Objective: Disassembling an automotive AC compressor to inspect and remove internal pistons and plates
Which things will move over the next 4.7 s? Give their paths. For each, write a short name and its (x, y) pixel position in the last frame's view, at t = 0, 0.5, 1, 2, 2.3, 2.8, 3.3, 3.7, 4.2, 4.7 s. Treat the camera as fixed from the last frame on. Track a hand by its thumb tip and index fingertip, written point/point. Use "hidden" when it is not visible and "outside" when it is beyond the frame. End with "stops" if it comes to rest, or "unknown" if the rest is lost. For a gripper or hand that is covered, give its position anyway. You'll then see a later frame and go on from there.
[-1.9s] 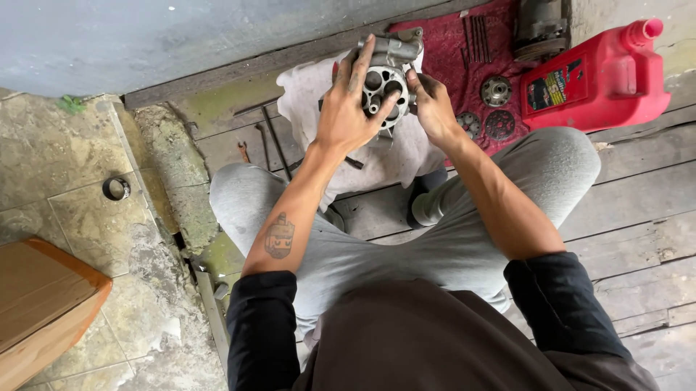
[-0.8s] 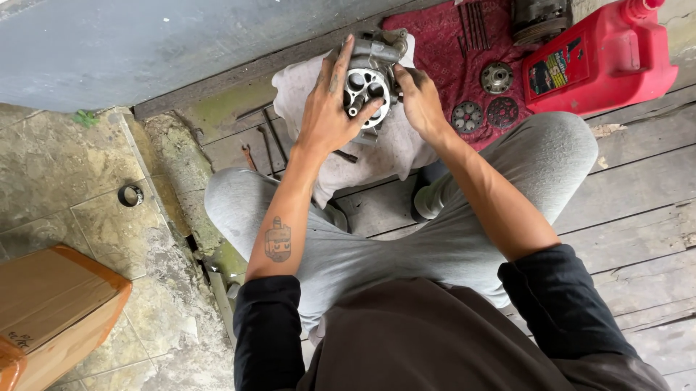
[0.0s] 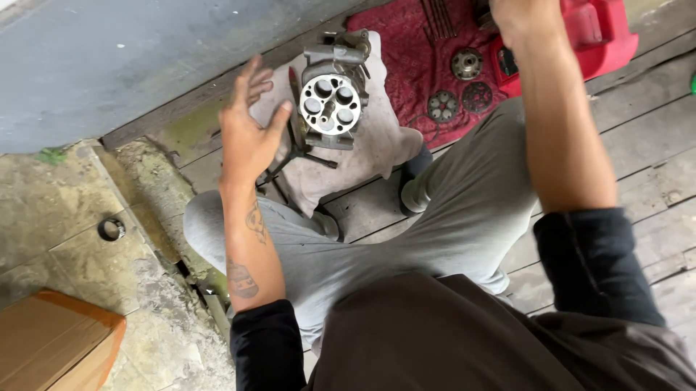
thin dark gasket ring: hidden hidden hidden hidden hidden outside (321, 8) (318, 35) (336, 34) (347, 17)
small dark washer: hidden (339, 40) (266, 47) (265, 33) (258, 31) (250, 26) (275, 46) hidden hidden hidden
left hand: (288, 106)/(257, 56) (337, 60)/(334, 44) (268, 55)/(256, 44) (267, 44)/(258, 34) (263, 41)/(253, 31) (254, 36)/(250, 31) (273, 59)/(275, 46) (288, 69)/(281, 55) (293, 68)/(291, 46) (289, 55)/(256, 18)
right hand: outside (347, 38)/(346, 33) (454, 27)/(449, 19) (438, 107)/(432, 97) (449, 63)/(448, 61) outside (369, 9)/outside (363, 27)/(369, 13) (364, 46)/(366, 29) (381, 26)/outside

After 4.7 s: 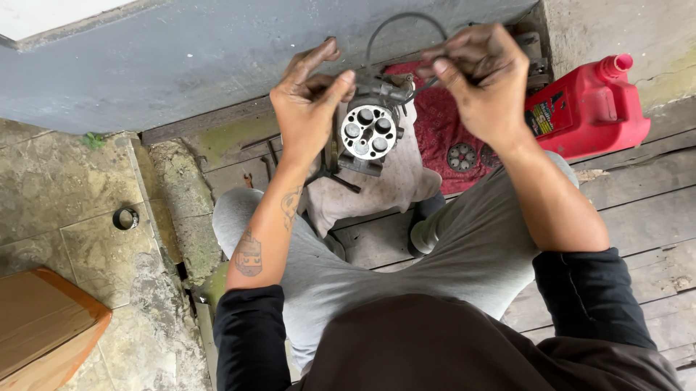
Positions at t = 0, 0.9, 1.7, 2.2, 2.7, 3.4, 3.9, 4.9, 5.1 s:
metal compressor body with shaft: (371, 125) (371, 125) (371, 125) (371, 125) (378, 115) (374, 113) (358, 103) stops
thin dark gasket ring: (406, 54) hidden (450, 149) (450, 149) hidden hidden hidden hidden hidden
left hand: (350, 77)/(331, 43) (316, 113)/(319, 108) (320, 114)/(315, 115) (356, 156)/(342, 82) (398, 141)/(356, 89) (391, 138)/(350, 84) (364, 118)/(329, 77) (369, 122)/(336, 76) (369, 123)/(337, 76)
right hand: (436, 65)/(457, 45) (471, 143)/(476, 137) (482, 41)/(472, 28) (420, 84)/(420, 55) (420, 131)/(397, 61) (389, 136)/(396, 65) (381, 130)/(391, 73) (396, 140)/(392, 88) (394, 140)/(397, 75)

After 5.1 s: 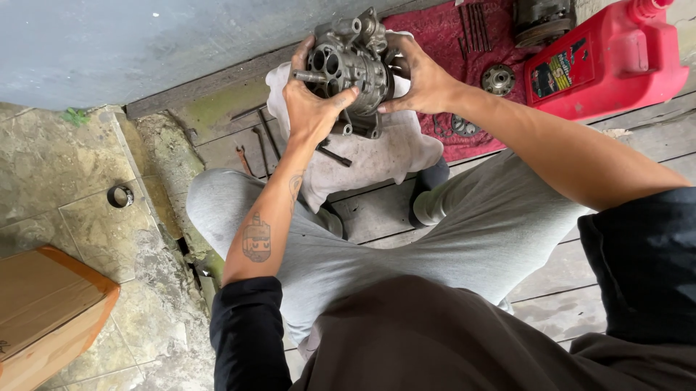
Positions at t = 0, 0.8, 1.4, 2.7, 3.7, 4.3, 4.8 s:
compressor end cover with mounting ears: (385, 87) (381, 81) (385, 70) (394, 87) (396, 75) stops
left hand: (354, 93)/(314, 40) (336, 88)/(303, 38) (318, 83)/(303, 38) (327, 88)/(315, 46) (327, 94)/(312, 39) (328, 98)/(310, 37) (329, 101)/(307, 37)
right hand: (383, 112)/(384, 36) (383, 109)/(384, 50) (388, 87)/(381, 45) (390, 68)/(383, 55) (392, 72)/(379, 59) (394, 74)/(377, 60) (389, 83)/(378, 53)

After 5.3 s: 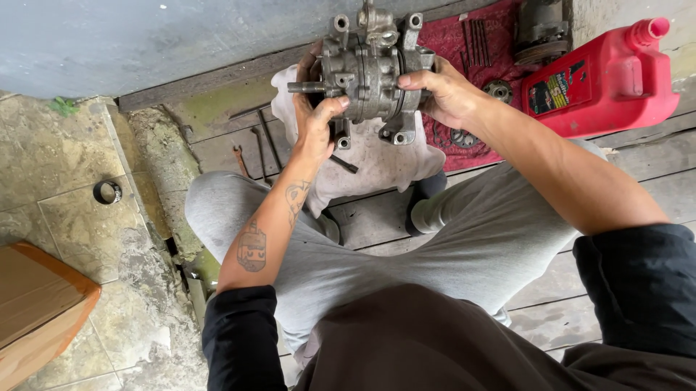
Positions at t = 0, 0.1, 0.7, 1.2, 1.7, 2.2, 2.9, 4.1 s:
metal compressor body with shaft: (360, 83) (360, 83) (353, 80) (326, 66) (313, 68) (317, 70) (332, 88) (361, 108)
compressor end cover with mounting ears: (413, 81) (413, 82) (415, 76) (404, 78) (415, 66) (416, 74) (408, 72) (442, 47)
round perforated valve plate: hidden hidden (401, 79) (393, 78) (410, 64) (405, 75) (399, 69) (434, 35)
left hand: (343, 105)/(324, 46) (342, 105)/(323, 46) (338, 100)/(320, 50) (313, 87)/(308, 54) (303, 82)/(302, 55) (304, 81)/(301, 54) (321, 82)/(321, 74) (349, 98)/(341, 101)
right hand: (405, 85)/(387, 63) (406, 85)/(388, 64) (409, 81)/(398, 65) (411, 80)/(392, 64) (418, 69)/(397, 56) (398, 87)/(417, 51) (419, 52)/(387, 41) (474, 31)/(424, 15)

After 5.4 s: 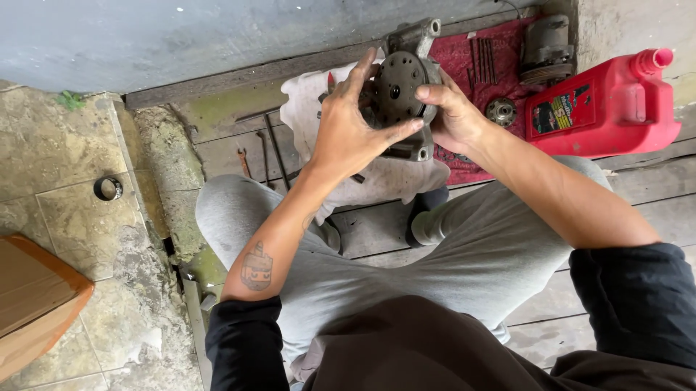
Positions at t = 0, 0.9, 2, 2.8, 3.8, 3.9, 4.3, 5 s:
compressor end cover with mounting ears: (410, 92) (424, 86) (416, 83) (445, 49) (443, 66) (438, 71) (442, 75) (444, 87)
round perforated valve plate: (399, 90) (383, 81) (357, 75) (342, 63) (289, 55) (290, 57) stops
left hand: (415, 129)/(372, 50) (389, 113)/(373, 46) (400, 96)/(384, 79) (367, 75)/(366, 60) (308, 61)/(300, 42) (306, 64)/(300, 45) (309, 67)/(303, 44) (308, 66)/(305, 45)
right hand: (420, 98)/(396, 65) (445, 88)/(408, 63) (453, 64)/(426, 62) (458, 38)/(445, 42) (440, 64)/(453, 63) (433, 64)/(449, 65) (439, 64)/(464, 64) (447, 74)/(454, 72)

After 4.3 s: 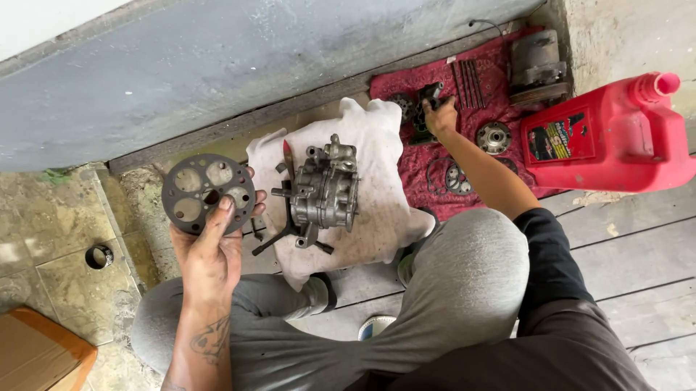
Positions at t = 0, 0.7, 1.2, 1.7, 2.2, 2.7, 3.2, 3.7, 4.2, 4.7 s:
compressor end cover with mounting ears: (428, 111) (433, 120) (437, 119) (424, 113) (425, 120) (425, 114) (425, 113) (431, 110) (429, 128) (429, 128)
round perforated valve plate: (209, 195) (208, 200) (207, 198) (207, 199) (204, 201) (207, 200) (206, 192) (208, 182) (251, 193) (330, 196)
left hand: (226, 203)/(221, 175) (223, 205)/(221, 180) (223, 207)/(219, 181) (221, 209)/(203, 176) (218, 212)/(201, 177) (219, 215)/(201, 178) (212, 204)/(213, 169) (214, 194)/(217, 160) (202, 210)/(252, 154) (269, 192)/(338, 168)
right hand: (423, 102)/(451, 98) (434, 109)/(443, 104) (436, 112)/(448, 105) (417, 119)/(438, 99) (415, 138)/(435, 103) (423, 133)/(428, 102) (415, 139)/(434, 97) (419, 134)/(442, 103) (397, 125)/(409, 75) (350, 220)/(317, 146)

